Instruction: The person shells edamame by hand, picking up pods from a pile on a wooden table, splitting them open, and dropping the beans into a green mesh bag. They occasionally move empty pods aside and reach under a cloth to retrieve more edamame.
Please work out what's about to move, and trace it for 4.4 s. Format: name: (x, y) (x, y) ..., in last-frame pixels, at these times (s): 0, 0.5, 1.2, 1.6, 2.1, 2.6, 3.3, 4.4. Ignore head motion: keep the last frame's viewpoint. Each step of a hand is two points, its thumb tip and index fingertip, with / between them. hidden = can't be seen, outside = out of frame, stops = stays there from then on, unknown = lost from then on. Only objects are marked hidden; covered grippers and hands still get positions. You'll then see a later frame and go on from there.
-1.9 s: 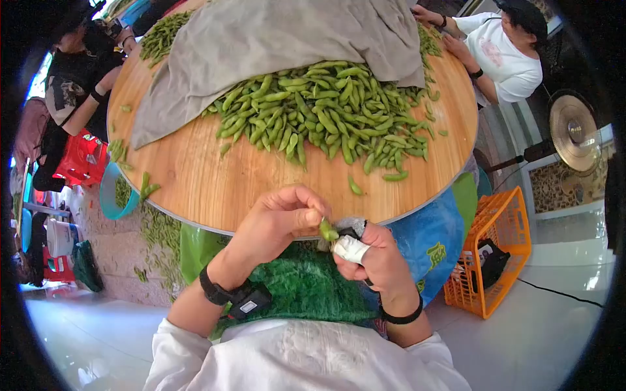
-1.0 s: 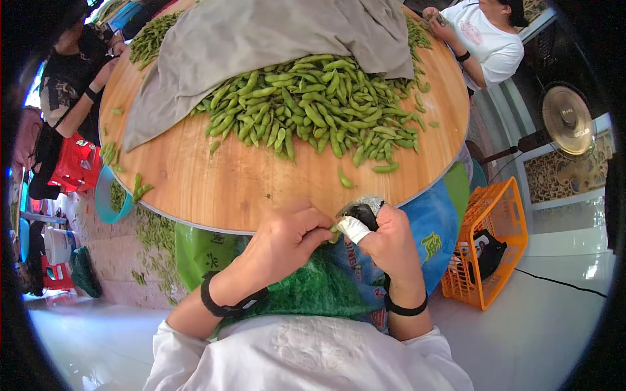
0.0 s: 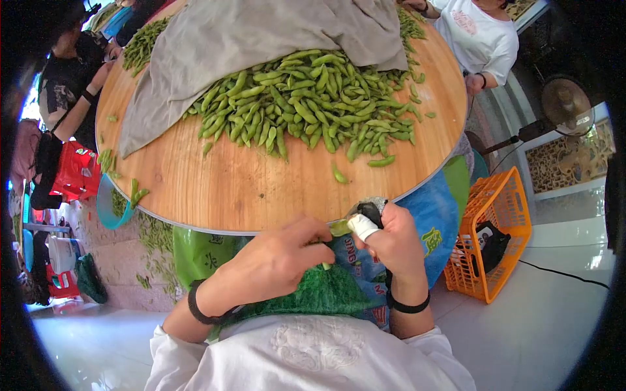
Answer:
small metal blade: (342, 222) (334, 215) (322, 205) (321, 216) (323, 230) (321, 239) (312, 234) (321, 232)
green edamame pod: (338, 174) (340, 173) (300, 200) (303, 206) (313, 230) hidden hidden hidden
green edamame pod: (207, 149) (207, 149) (207, 149) (207, 149) (207, 149) (207, 149) hidden (308, 225)
left hand: (317, 262)/(328, 253) (308, 206)/(309, 188) (294, 195)/(298, 192) (300, 201)/(298, 197) (303, 228)/(304, 224) (257, 237)/(260, 232) (204, 151)/(199, 145) (302, 225)/(300, 220)
right hand: (355, 224)/(356, 229) (342, 186)/(356, 184) (322, 224)/(320, 217) (317, 234)/(315, 219) (330, 233)/(323, 236) (320, 256)/(326, 249) (309, 250)/(312, 233) (320, 254)/(315, 235)

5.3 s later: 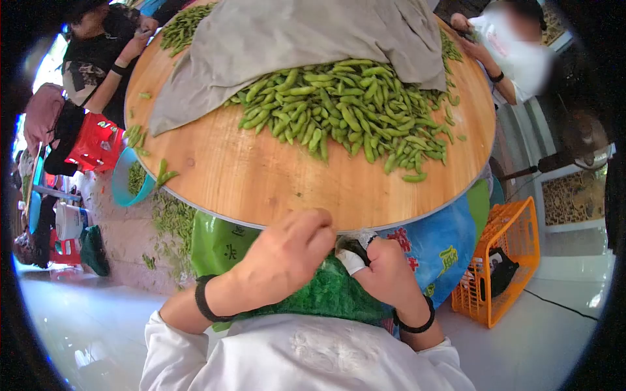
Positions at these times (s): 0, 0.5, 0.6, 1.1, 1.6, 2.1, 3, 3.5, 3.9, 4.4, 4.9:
small metal blade: (350, 244) (340, 244) (340, 244) (359, 225) (363, 223) (362, 227) (365, 226) (370, 221) (382, 217) (381, 214) hidden
green edamame pod: hidden hidden hidden hidden (344, 205) (345, 208) (348, 211) (350, 207) (367, 231) (364, 222) (365, 222)
left hand: (318, 252)/(330, 242) (202, 155)/(205, 149) (240, 127)/(238, 124) (252, 136)/(247, 124) (339, 198)/(339, 191) (339, 204)/(337, 190) (342, 209)/(347, 200) (352, 217)/(354, 210) (364, 239)/(359, 234) (362, 233)/(358, 227) (359, 229)/(359, 232)
right hand: (349, 258)/(351, 249) (336, 259)/(340, 247) (337, 262)/(342, 250) (353, 245)/(354, 228) (354, 238)/(355, 225) (353, 241)/(356, 231) (352, 239)/(348, 236) (363, 233)/(358, 231) (376, 222)/(376, 223) (372, 220)/(374, 221) (378, 221)/(376, 228)

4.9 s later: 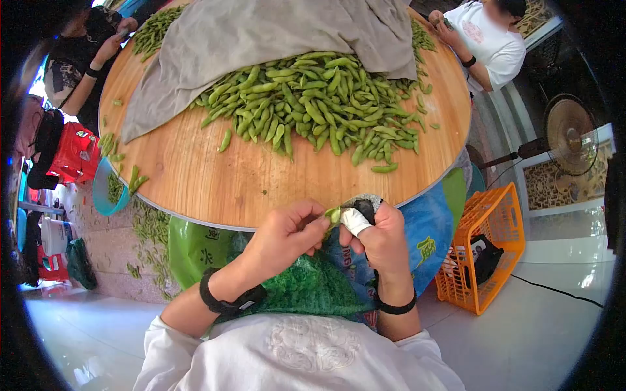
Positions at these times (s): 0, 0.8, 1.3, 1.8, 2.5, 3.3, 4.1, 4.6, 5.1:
small metal blade: hidden hidden hidden hidden (361, 221) (348, 224) (333, 231) (325, 233) (324, 238)
green edamame pod: (332, 216) (340, 225) (337, 225) (333, 230) (329, 231) hidden hidden hidden hidden
green edamame pod: (226, 141) (226, 141) (226, 141) (226, 141) (226, 141) (226, 141) (317, 228) (315, 219) (316, 228)
left hand: (326, 224)/(326, 227) (332, 228)/(326, 217) (319, 237)/(325, 228) (335, 236)/(336, 220) (305, 238)/(311, 218) (169, 151)/(170, 137) (309, 228)/(311, 217) (303, 205)/(303, 201) (306, 225)/(305, 219)
right hand: (345, 214)/(343, 222) (346, 213)/(346, 224) (356, 210)/(357, 222) (348, 217)/(349, 227) (349, 228)/(347, 231) (341, 232)/(342, 236) (317, 245)/(322, 231) (321, 251)/(315, 232) (324, 249)/(316, 247)

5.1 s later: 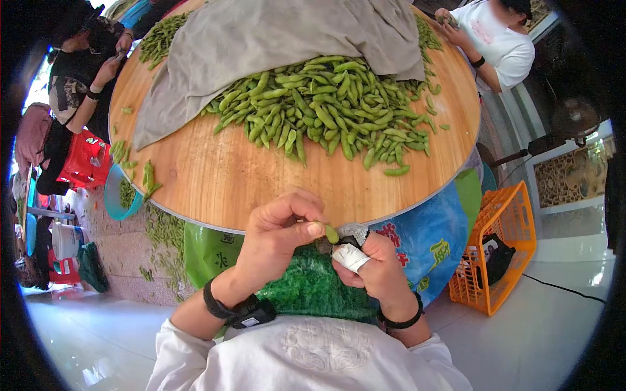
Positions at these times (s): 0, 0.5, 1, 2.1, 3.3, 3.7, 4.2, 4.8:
small metal blade: (337, 242) (351, 232) (355, 226) (328, 226) (346, 221) (349, 217) (356, 212) (362, 227)
green edamame pod: (330, 233) (336, 225) (339, 234) (313, 228) (161, 159) stops
green edamame pod: hidden hidden hidden hidden hidden hidden (344, 201) (352, 234)
left hand: (320, 230)/(318, 224) (340, 237)/(339, 218) (337, 242)/(333, 220) (298, 231)/(302, 222) (222, 142)/(221, 127) (257, 134)/(252, 133) (334, 193)/(335, 187) (336, 232)/(342, 225)
right hand: (337, 253)/(330, 251) (348, 241)/(348, 232) (351, 234)/(354, 226) (337, 233)/(335, 230) (345, 242)/(341, 230) (352, 239)/(340, 228) (350, 225)/(348, 232) (363, 236)/(354, 238)

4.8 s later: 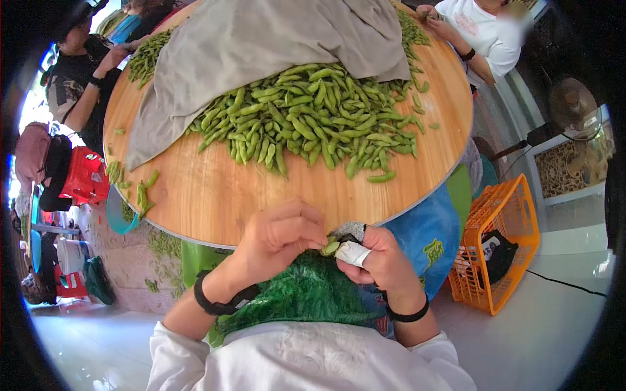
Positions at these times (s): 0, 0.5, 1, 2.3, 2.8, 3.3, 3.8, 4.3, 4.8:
small metal blade: (340, 239) (333, 250) (323, 242) (325, 230) (330, 234) (332, 241) (337, 227) (344, 226) (339, 230)
green edamame pod: hidden hidden hidden (314, 220) (316, 226) (323, 232) (324, 230) (329, 226) (329, 245)
left hand: (314, 245)/(318, 239) (254, 223)/(258, 216) (234, 147)/(238, 135) (300, 208)/(296, 205) (310, 222)/(308, 212) (318, 240)/(319, 225) (321, 233)/(318, 225) (326, 233)/(327, 228) (319, 233)/(316, 234)
right hand: (342, 249)/(332, 251) (340, 270)/(343, 261) (319, 263)/(322, 245) (325, 243)/(325, 242) (328, 244)/(327, 235) (338, 246)/(331, 252) (332, 242)/(337, 229) (338, 237)/(343, 233) (332, 245)/(330, 236)

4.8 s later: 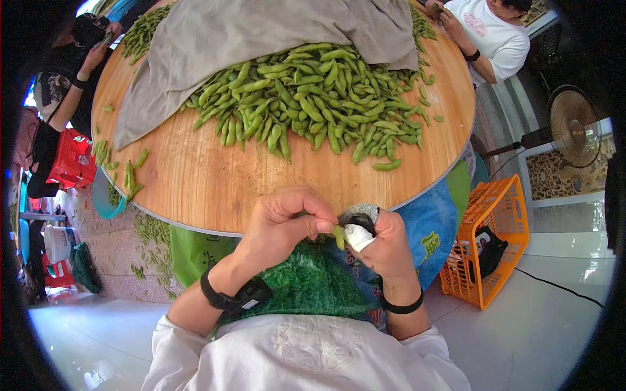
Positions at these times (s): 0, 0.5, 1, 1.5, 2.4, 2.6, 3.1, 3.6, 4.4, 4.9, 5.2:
small metal blade: (347, 219) (353, 216) (369, 211) (341, 219) (326, 219) (355, 213) (309, 204) (302, 207) (324, 230) (345, 228) (344, 232)
green edamame pod: (337, 235) (338, 222) (352, 214) hidden hidden hidden hidden hidden hidden hidden hidden
green edamame pod: hidden hidden hidden hidden (224, 168) (229, 170) (231, 224) hidden hidden hidden hidden
green edamame pod: hidden hidden hidden hidden hidden hidden (244, 160) (285, 187) (310, 224) (328, 219) (324, 222)
left hand: (328, 222)/(325, 223) (342, 227)/(339, 214) (325, 247)/(335, 229) (154, 203)/(152, 184) (212, 169)/(205, 149) (220, 162)/(219, 154) (239, 169)/(236, 166) (280, 180)/(269, 174) (308, 221)/(296, 211) (332, 232)/(327, 217) (326, 231)/(325, 224)
right hand: (340, 234)/(338, 225) (348, 229)/(349, 224) (364, 220)/(368, 212) (335, 236)/(337, 218) (324, 238)/(326, 219) (352, 238)/(352, 215) (307, 231)/(307, 206) (293, 226)/(300, 202) (321, 243)/(317, 235) (343, 245)/(346, 224) (342, 246)/(347, 228)

